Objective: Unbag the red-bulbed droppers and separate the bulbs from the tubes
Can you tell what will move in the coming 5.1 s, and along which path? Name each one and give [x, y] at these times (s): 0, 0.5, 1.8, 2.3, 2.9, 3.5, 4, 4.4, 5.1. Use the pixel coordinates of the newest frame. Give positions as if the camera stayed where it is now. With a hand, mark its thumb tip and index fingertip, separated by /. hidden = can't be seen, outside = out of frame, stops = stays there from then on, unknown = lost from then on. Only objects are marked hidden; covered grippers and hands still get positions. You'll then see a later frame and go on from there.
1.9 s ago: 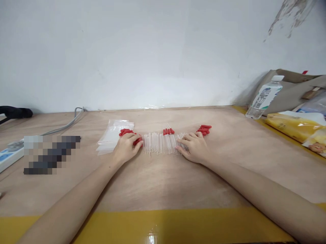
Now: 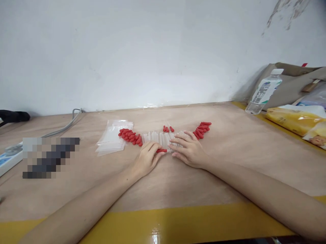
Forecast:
red rubber bulb: [161, 150] [163, 152] [164, 160] [149, 148] hidden hidden hidden hidden hidden
clear dropper tube: [173, 150] [174, 152] [174, 159] [185, 140] [189, 140] hidden hidden hidden hidden
red-bulbed dropper: [165, 136] [165, 136] [165, 136] [165, 136] [165, 136] [165, 136] [165, 136] [161, 123] [166, 146]
left hand: [164, 152]/[163, 150] [168, 154]/[171, 151] [165, 161]/[166, 164] [150, 148]/[152, 150] [137, 136]/[137, 134] [136, 135]/[135, 134] [164, 130]/[160, 130] [161, 125]/[158, 129] [157, 149]/[158, 148]
right hand: [173, 153]/[169, 147] [172, 154]/[168, 151] [175, 160]/[173, 158] [187, 143]/[184, 142] [189, 135]/[188, 136] [181, 141]/[184, 139] [185, 136]/[190, 141] [185, 136]/[188, 140] [175, 152]/[171, 145]

